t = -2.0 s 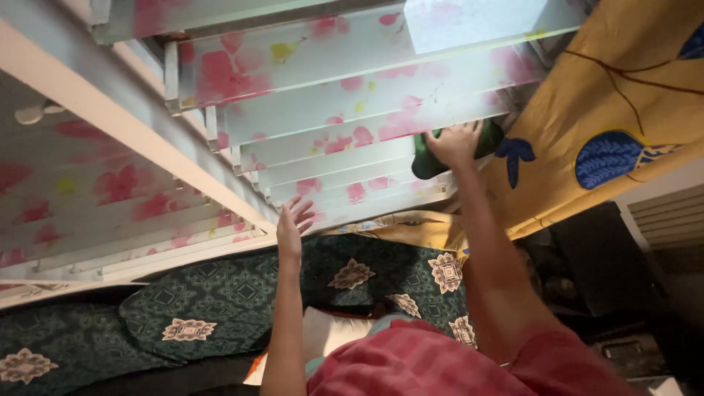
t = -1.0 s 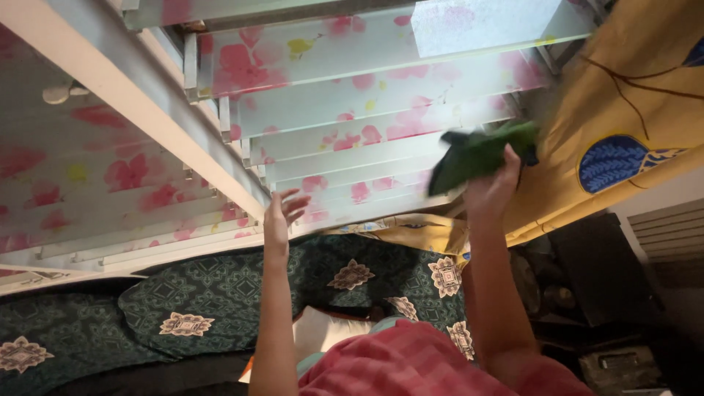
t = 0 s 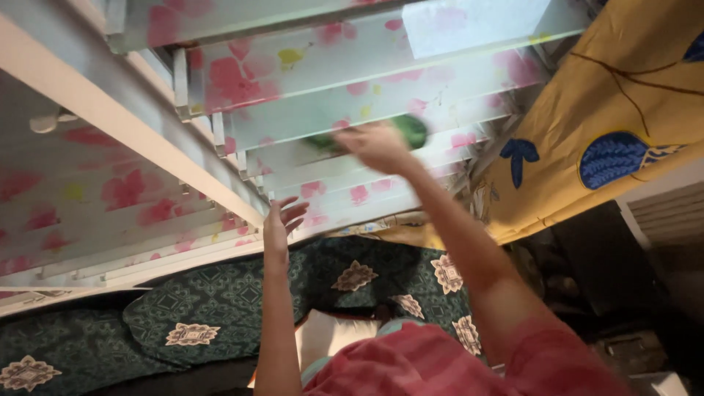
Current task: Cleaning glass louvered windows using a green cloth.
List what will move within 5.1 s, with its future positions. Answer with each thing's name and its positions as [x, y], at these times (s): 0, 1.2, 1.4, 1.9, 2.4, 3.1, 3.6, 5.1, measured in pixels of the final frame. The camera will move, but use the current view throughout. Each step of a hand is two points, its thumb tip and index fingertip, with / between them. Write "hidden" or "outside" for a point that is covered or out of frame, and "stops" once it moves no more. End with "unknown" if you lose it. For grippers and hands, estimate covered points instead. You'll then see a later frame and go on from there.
green cleaning cloth: [372, 133] [482, 112] [462, 118] [431, 97] [318, 114] [497, 80] [295, 126] [522, 24]
left hand: [272, 201]/[297, 197] [284, 200]/[307, 198] [297, 191]/[321, 190] [258, 191]/[285, 179] [254, 200]/[280, 189] [273, 178]/[299, 168] [282, 185]/[307, 178] [232, 146]/[253, 123]
right hand: [343, 144]/[338, 138] [443, 107]/[452, 94] [449, 123]/[459, 114] [439, 88]/[439, 72] [260, 133]/[262, 97] [479, 59]/[494, 49] [284, 151]/[266, 129] outside

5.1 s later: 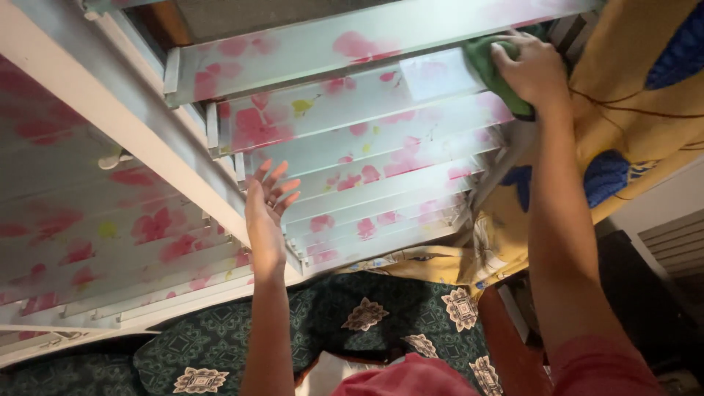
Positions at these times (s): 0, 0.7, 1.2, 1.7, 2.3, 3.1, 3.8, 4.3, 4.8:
green cleaning cloth: [500, 72] [341, 126] [421, 33] [332, 54] [456, 25] outside outside outside outside
left hand: [252, 182]/[269, 162] [231, 192]/[255, 169] [208, 144]/[238, 113] [214, 151]/[207, 124] [238, 149]/[238, 121] [229, 122]/[240, 88] [209, 72]/[190, 31] [206, 83]/[200, 41] [238, 88]/[238, 44]
right hand: [486, 48]/[497, 35] [354, 123]/[348, 104] [371, 21]/[401, 21] [313, 46]/[300, 9] [428, 4]/[434, 2] outside outside outside outside

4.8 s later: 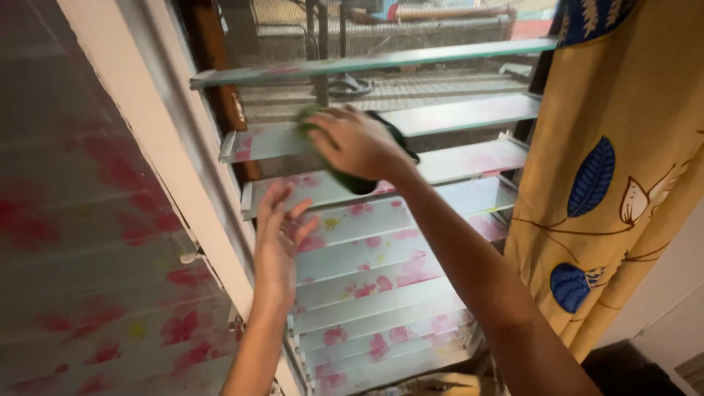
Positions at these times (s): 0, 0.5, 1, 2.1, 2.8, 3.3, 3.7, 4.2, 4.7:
green cleaning cloth: [354, 148] [547, 63] [540, 61] [517, 53] [351, 89] outside outside outside outside
left hand: [279, 207]/[281, 183] [223, 141]/[238, 118] [229, 122]/[241, 104] [210, 117]/[219, 91] [248, 93]/[225, 72] [231, 47]/[200, 20] [251, 16]/outside [235, 24]/outside [226, 16]/outside
right hand: [314, 137]/[310, 123] [544, 28]/outside [511, 27]/[529, 26] [506, 18]/[518, 27] [327, 67]/[316, 41] outside outside outside outside

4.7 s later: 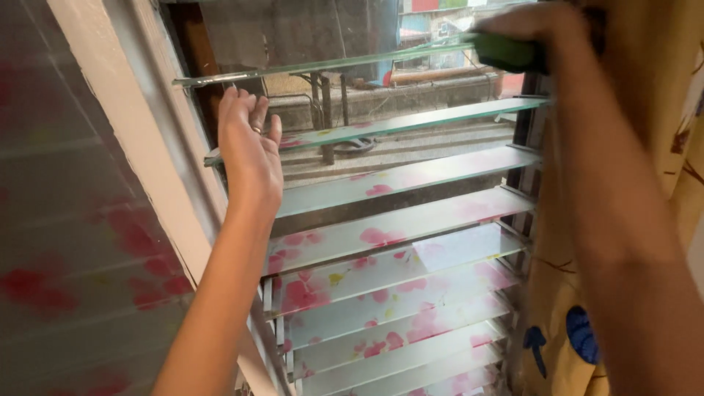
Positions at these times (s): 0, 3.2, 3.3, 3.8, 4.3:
green cleaning cloth: [513, 51] [559, 170] [552, 212] [495, 363] outside
left hand: [247, 103]/[234, 86] [308, 234]/[318, 217] [333, 269]/[342, 253] [386, 362]/[395, 354] outside
right hand: [462, 50]/[458, 62] [596, 154]/[607, 129] [586, 188]/[601, 167] [504, 336]/[500, 328] outside/[544, 389]

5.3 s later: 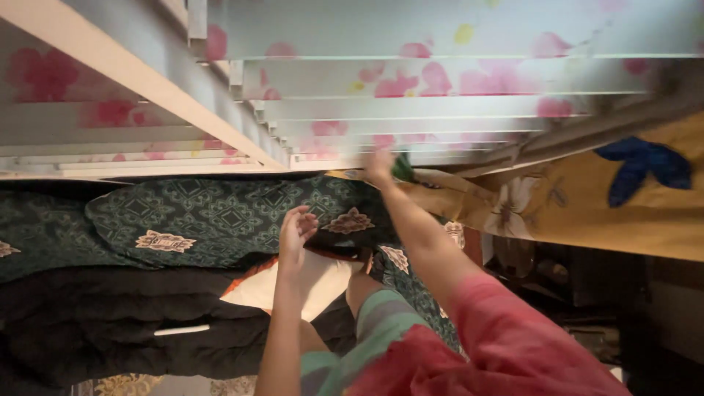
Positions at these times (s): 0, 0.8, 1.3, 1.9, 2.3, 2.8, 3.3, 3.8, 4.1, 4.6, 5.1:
green cleaning cloth: [400, 167] [449, 154] [322, 158] [420, 150] [329, 141] [465, 148] [432, 168] [366, 133] [360, 124] [449, 129] [446, 155]
left hand: [298, 214]/[305, 208] [293, 202]/[301, 197] [278, 199]/[287, 195] [282, 193]/[290, 189] [286, 190]/[292, 183] [320, 181]/[327, 175] [311, 171]/[319, 166] [298, 171]/[307, 165] [296, 168]/[305, 163] [308, 166]/[316, 161] [292, 162]/[300, 156]
right hand: [364, 155]/[375, 137] [403, 129]/[426, 119] [304, 159]/[306, 150] [386, 130]/[396, 118] [297, 135]/[302, 117] [428, 128]/[437, 114] [460, 158]/[456, 160] [329, 124]/[335, 108] [329, 125]/[333, 110] [420, 117]/[423, 104] [483, 137]/[463, 127]

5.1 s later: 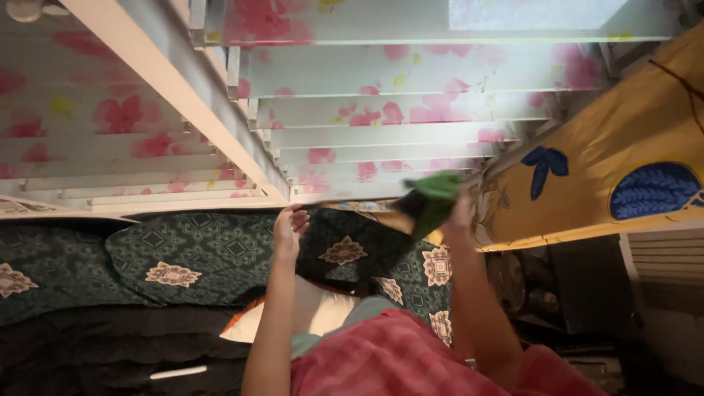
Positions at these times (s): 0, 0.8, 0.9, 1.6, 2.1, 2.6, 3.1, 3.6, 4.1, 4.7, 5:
green cleaning cloth: [430, 200] [303, 156] [346, 155] [384, 159] [439, 177] [330, 152] [460, 156] [432, 153] [327, 154] [479, 143] [363, 131]
left hand: [291, 211]/[299, 206] [287, 209]/[296, 203] [289, 209]/[298, 202] [289, 209]/[297, 203] [280, 194]/[290, 190] [269, 201]/[282, 196] [271, 201]/[284, 198] [273, 203]/[286, 199] [279, 199]/[292, 195] [290, 198]/[299, 193] [279, 197]/[290, 193]
right hand: [461, 184]/[443, 175] [284, 173]/[278, 149] [330, 165]/[327, 145] [358, 151]/[362, 142] [456, 177]/[452, 165] [292, 149]/[299, 145] [406, 132]/[417, 125] [389, 133]/[399, 142] [314, 167]/[303, 149] [470, 139]/[500, 131] [361, 109]/[376, 116]

